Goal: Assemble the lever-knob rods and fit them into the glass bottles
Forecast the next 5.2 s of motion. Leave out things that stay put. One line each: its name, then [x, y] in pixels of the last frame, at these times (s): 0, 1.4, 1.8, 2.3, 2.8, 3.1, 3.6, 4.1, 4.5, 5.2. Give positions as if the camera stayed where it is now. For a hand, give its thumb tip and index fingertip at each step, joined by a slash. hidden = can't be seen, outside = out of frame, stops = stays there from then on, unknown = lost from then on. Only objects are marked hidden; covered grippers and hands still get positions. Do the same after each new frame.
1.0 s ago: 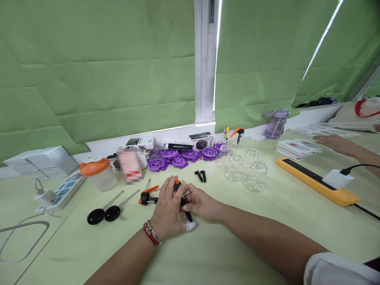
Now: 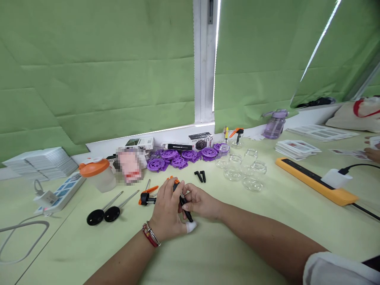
black knob rod with orange lever: [181, 196] [179, 214] stops
left hand: [189, 217]/[185, 182] [182, 196]/[189, 193] [180, 197]/[189, 194] [181, 198]/[190, 195] [184, 198]/[192, 195] stops
right hand: [183, 208]/[185, 197] [196, 187]/[194, 187] [197, 189]/[197, 190] [187, 194]/[186, 193] [185, 204]/[183, 202] [184, 208]/[183, 205] [185, 210]/[184, 206] [185, 213]/[186, 204] [184, 214]/[184, 204] [184, 209]/[184, 205]

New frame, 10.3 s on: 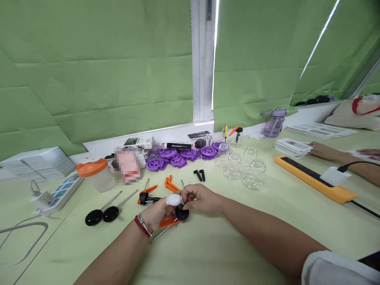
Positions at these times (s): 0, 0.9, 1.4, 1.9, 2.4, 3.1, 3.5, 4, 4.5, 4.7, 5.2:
black knob rod with orange lever: [179, 215] [179, 214] [179, 214] [179, 214] [178, 215] [177, 195] [174, 189] [150, 188] [125, 211] [127, 209] [126, 203]
left hand: [181, 199]/[189, 199] [181, 199]/[190, 198] [182, 198]/[190, 199] [181, 198]/[186, 203] [181, 199]/[181, 207] [191, 215]/[182, 180] [186, 204]/[180, 178] [152, 196]/[156, 185] [124, 212]/[127, 203] [128, 210]/[129, 202] [118, 204]/[120, 199]
right hand: [182, 210]/[182, 204] [183, 210]/[183, 204] [183, 210]/[184, 205] [182, 210]/[183, 205] [182, 210]/[183, 204] [184, 194]/[188, 208] [185, 198]/[189, 203] [182, 205]/[176, 198] [184, 211]/[177, 206] [184, 210]/[179, 207] [183, 204]/[177, 198]

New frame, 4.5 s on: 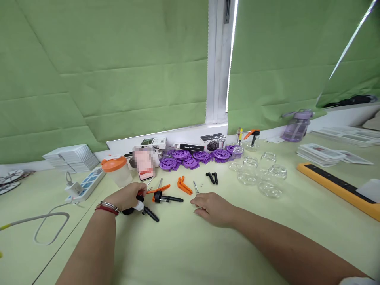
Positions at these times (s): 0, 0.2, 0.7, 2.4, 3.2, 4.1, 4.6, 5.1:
black knob with metal rod: [127, 211] [127, 211] [127, 211] [182, 202] [180, 187] [173, 183] stops
left hand: [141, 206]/[144, 198] [144, 205]/[145, 198] [135, 198]/[136, 193] [183, 210]/[193, 198] [174, 192]/[184, 180] [175, 180]/[175, 176] stops
right hand: [196, 211]/[190, 206] [197, 211]/[192, 207] [195, 204]/[190, 199] [193, 204]/[188, 196] [192, 202]/[186, 191] [193, 203]/[187, 191] [192, 201]/[187, 192] [191, 204]/[188, 197]

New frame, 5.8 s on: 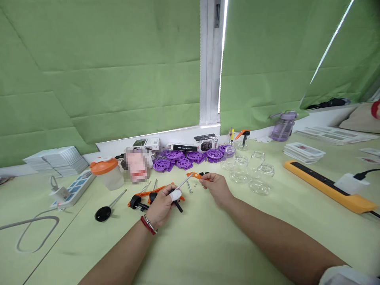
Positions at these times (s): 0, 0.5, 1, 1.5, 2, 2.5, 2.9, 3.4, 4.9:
black knob with metal rod: [175, 192] [177, 197] [178, 197] [178, 194] [179, 195] [181, 198] [181, 201] [185, 201] [177, 194]
orange plastic lever: [195, 175] [200, 174] [198, 182] [198, 182] [194, 186] [192, 191] [192, 193] [189, 196] [183, 190]
left hand: [182, 193]/[180, 191] [186, 194]/[183, 199] [188, 196]/[183, 199] [190, 202]/[183, 189] [191, 200]/[185, 192] [193, 202]/[187, 195] [193, 210]/[189, 197] [197, 214]/[192, 196] [172, 183]/[182, 185]
right hand: [199, 180]/[202, 179] [202, 180]/[201, 183] [200, 189]/[198, 186] [202, 189]/[200, 183] [200, 193]/[199, 190] [199, 199]/[197, 192] [200, 200]/[199, 195] [199, 203]/[198, 197] [197, 200]/[193, 194]

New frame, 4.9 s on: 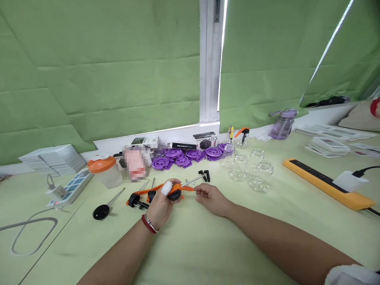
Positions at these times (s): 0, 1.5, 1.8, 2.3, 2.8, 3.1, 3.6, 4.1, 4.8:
black knob with metal rod: [175, 192] [174, 192] [177, 194] [189, 206] [191, 206] [191, 207] [190, 207] [189, 205] [184, 205]
orange plastic lever: [181, 188] [179, 186] [182, 189] [196, 201] [196, 201] [190, 202] [188, 202] [186, 202] [183, 205]
left hand: [171, 181]/[181, 183] [168, 180]/[178, 183] [171, 182]/[183, 186] [185, 189]/[194, 201] [185, 188]/[193, 203] [183, 189]/[195, 202] [184, 189]/[194, 200] unknown
right hand: [196, 199]/[192, 192] [191, 223]/[190, 225] [189, 235]/[185, 238] [195, 185]/[192, 182] [191, 189]/[191, 187] [188, 193]/[187, 194] [191, 197]/[186, 202] [190, 211]/[183, 205] [199, 207]/[186, 206]

